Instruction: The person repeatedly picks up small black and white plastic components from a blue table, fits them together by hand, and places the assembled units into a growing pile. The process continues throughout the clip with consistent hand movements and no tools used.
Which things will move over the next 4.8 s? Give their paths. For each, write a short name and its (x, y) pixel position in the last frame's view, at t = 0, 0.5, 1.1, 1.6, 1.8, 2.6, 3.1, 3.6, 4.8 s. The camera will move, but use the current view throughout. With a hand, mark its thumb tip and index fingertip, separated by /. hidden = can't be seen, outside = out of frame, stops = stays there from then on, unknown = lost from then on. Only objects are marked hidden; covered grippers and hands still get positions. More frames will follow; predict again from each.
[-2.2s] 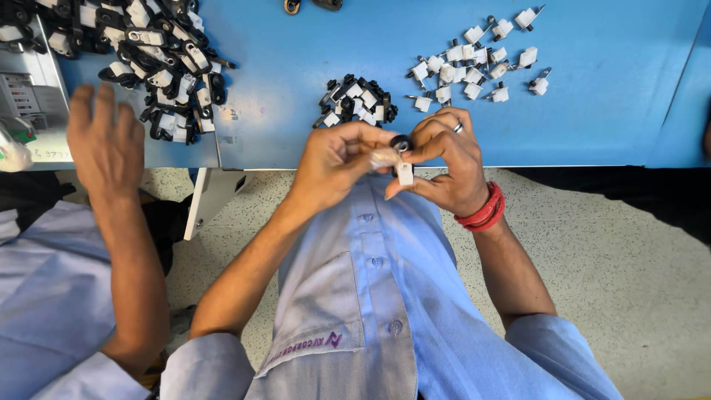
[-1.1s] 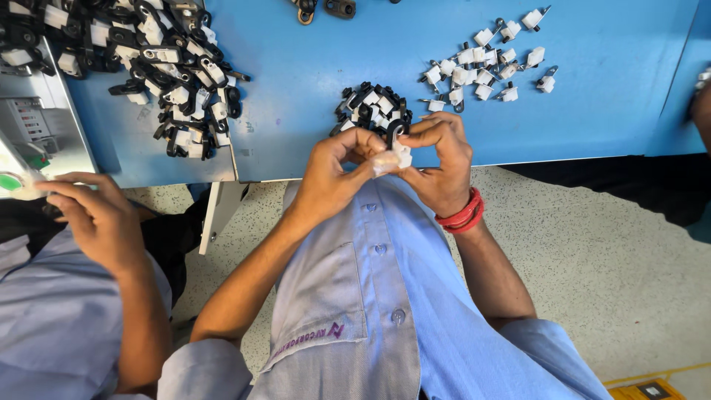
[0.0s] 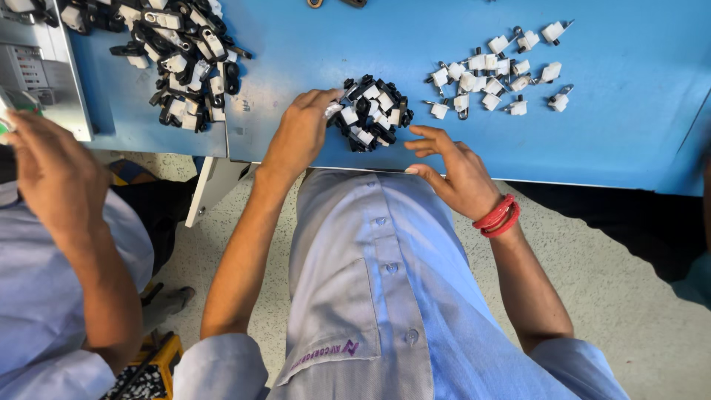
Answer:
white plastic block with pin: hidden hidden (528, 89) (546, 53) (588, 7) (495, 5) (455, 52) (428, 83) (422, 100)
black oblong plastic link: hidden hidden hidden hidden hidden outside (427, 58) (399, 107) (402, 108)
left hand: (320, 116)/(337, 92) (329, 90)/(331, 68) (346, 83)/(340, 52) (362, 23)/(361, 2) outside outside (415, 77)/(420, 42) (389, 78)/(406, 83) (391, 101)/(398, 99)
right hand: (408, 170)/(415, 128) (407, 151)/(427, 116) (516, 100)/(537, 89) (543, 56)/(553, 46) (587, 15)/(599, 14) (488, 14)/(495, 1) (439, 66)/(458, 36) (421, 94)/(428, 54) (411, 118)/(428, 87)

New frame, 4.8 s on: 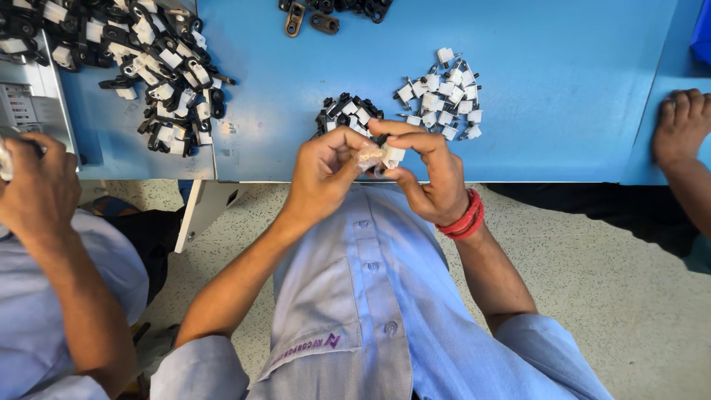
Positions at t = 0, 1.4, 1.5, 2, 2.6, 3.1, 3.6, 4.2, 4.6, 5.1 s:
white plastic block with pin: (392, 156) (383, 181) (389, 183) (400, 176) (384, 175) (374, 162) hidden hidden hidden hidden
black oblong plastic link: (377, 159) (377, 163) (380, 164) (391, 155) (372, 176) (370, 147) hidden hidden hidden hidden
white plastic block with pin: hidden hidden hidden hidden hidden hidden hidden hidden (441, 85) (393, 124)
black oblong plastic link: hidden hidden hidden hidden hidden hidden hidden hidden (348, 96) (372, 134)
left hand: (367, 154)/(373, 152) (356, 155)/(365, 155) (358, 155)/(369, 157) (380, 176)/(387, 144) (359, 173)/(368, 162) (346, 182)/(350, 154) (353, 184)/(358, 176) (359, 32)/(362, 13) (336, 98)/(335, 76) (367, 144)/(366, 112)
right hand: (384, 171)/(396, 145) (366, 201)/(386, 167) (369, 205)/(395, 168) (376, 204)/(407, 163) (380, 188)/(381, 164) (386, 165)/(375, 134) (376, 108)/(348, 91) (465, 100)/(465, 84) (428, 90)/(445, 73) (384, 132)/(390, 107)

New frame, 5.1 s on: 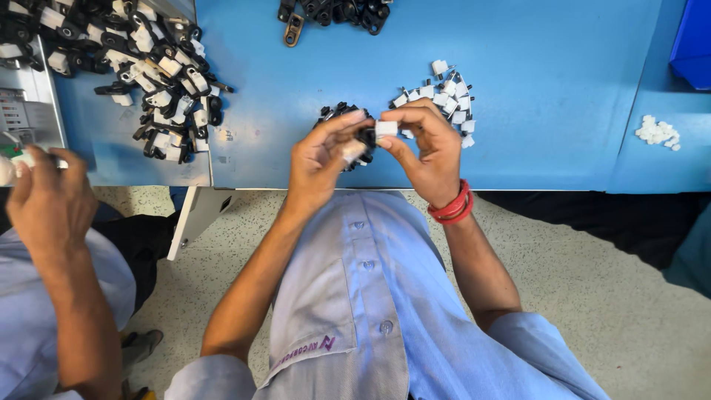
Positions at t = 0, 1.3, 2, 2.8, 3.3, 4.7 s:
white plastic block with pin: (387, 129) (418, 154) (379, 159) (322, 180) (343, 173) (341, 114)
black oblong plastic link: (366, 139) (404, 155) (368, 153) (326, 171) (347, 148) (348, 109)
left hand: (360, 148)/(359, 117) (401, 170)/(390, 147) (348, 169)/(354, 157) (316, 150)/(319, 153) (323, 149)/(341, 129) (293, 164)/(306, 154)
right hand: (378, 137)/(383, 111) (420, 166)/(413, 132) (361, 174)/(395, 143) (306, 192)/(325, 163) (315, 196)/(353, 156) (346, 123)/(360, 87)

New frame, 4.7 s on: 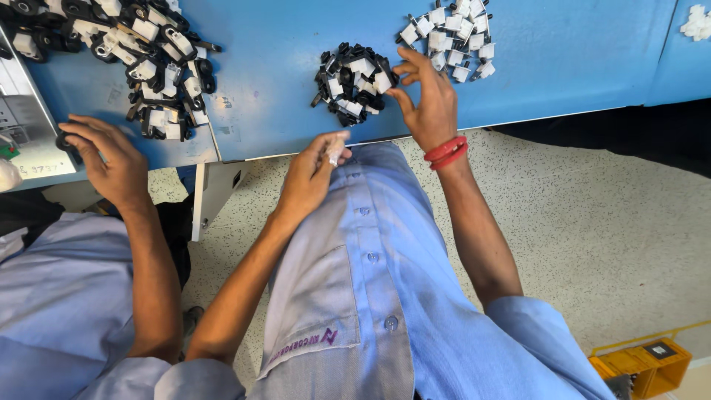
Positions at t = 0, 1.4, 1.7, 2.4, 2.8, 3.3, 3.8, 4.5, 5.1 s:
white plastic block with pin: hidden (425, 52) (388, 77) (363, 138) (385, 190) (391, 185) (371, 151) (351, 164) (341, 155)
black oblong plastic link: hidden outside (339, 75) (351, 146) (373, 195) (370, 191) (360, 149) (349, 153) (327, 155)
left hand: (336, 146)/(347, 132) (275, 9)/outside (327, 85)/(319, 43) (334, 139)/(356, 131) (357, 177)/(377, 167) (363, 166)/(368, 164) (359, 163)/(349, 171) (344, 167)/(349, 159) (306, 163)/(319, 161)
right hand: (387, 91)/(403, 47) (413, 56)/(429, 36) (385, 85)/(397, 61) (369, 141)/(364, 126) (391, 183)/(385, 182) (393, 178)/(389, 172) (373, 157)/(372, 136) (347, 179)/(369, 145) (325, 169)/(359, 139)

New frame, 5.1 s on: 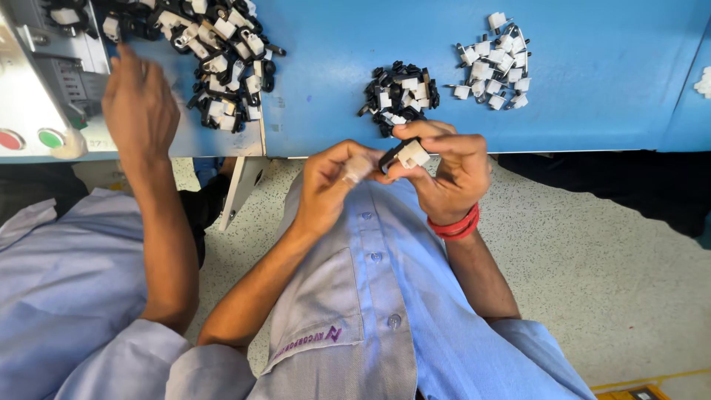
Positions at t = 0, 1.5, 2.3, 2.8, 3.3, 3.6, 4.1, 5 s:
white plastic block with pin: (412, 156) (417, 150) (414, 156) (409, 156) (407, 159) (419, 120) hidden hidden
black oblong plastic link: (393, 156) (405, 132) (415, 133) (400, 142) (404, 162) (428, 119) hidden hidden
white plastic block with pin: hidden hidden hidden hidden hidden hidden (482, 110) (467, 128)
left hand: (367, 163)/(377, 162) (379, 144)/(391, 127) (399, 122)/(396, 130) (386, 126)/(399, 128) (389, 143)/(399, 141) (380, 148)/(388, 138) (374, 151)/(381, 137) (388, 93)/(388, 82)
right hand: (392, 168)/(428, 143) (404, 163)/(417, 139) (404, 169)/(417, 144) (404, 177)/(409, 146) (414, 175)/(410, 145) (414, 140)/(442, 106) (409, 124)/(446, 93) (468, 134)/(477, 119)

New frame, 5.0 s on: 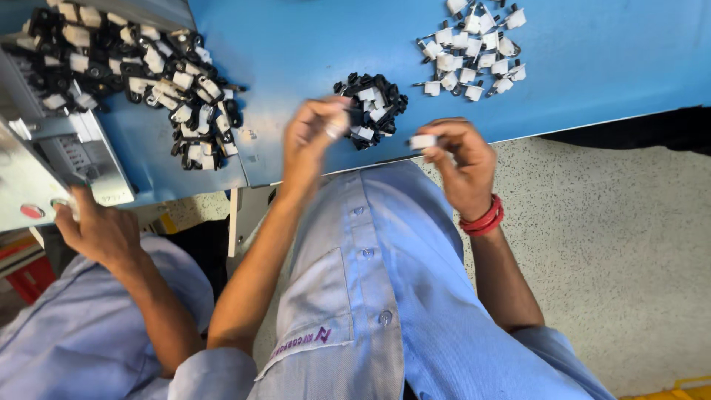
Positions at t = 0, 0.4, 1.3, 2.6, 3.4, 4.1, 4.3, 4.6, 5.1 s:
white plastic block with pin: (422, 141) (392, 142) (388, 172) (400, 199) (395, 184) (382, 153) (361, 162) (369, 136) (372, 125)
black oblong plastic link: (352, 117) (376, 146) (380, 154) (386, 177) (391, 161) (366, 151) (359, 169) (366, 144) (368, 135)
left hand: (340, 121)/(337, 111) (367, 161)/(364, 137) (369, 178)/(368, 146) (377, 178)/(376, 174) (357, 181)/(372, 161) (354, 173)/(359, 144) (334, 167)/(343, 149) (346, 143)/(350, 133) (351, 128)/(349, 119)
right hand: (424, 147)/(429, 132) (391, 144)/(398, 131) (382, 186)/(394, 154) (385, 221)/(394, 182) (371, 205)/(407, 172) (381, 167)/(380, 140) (419, 136)/(427, 97) (445, 137)/(456, 110) (454, 101)/(459, 88)

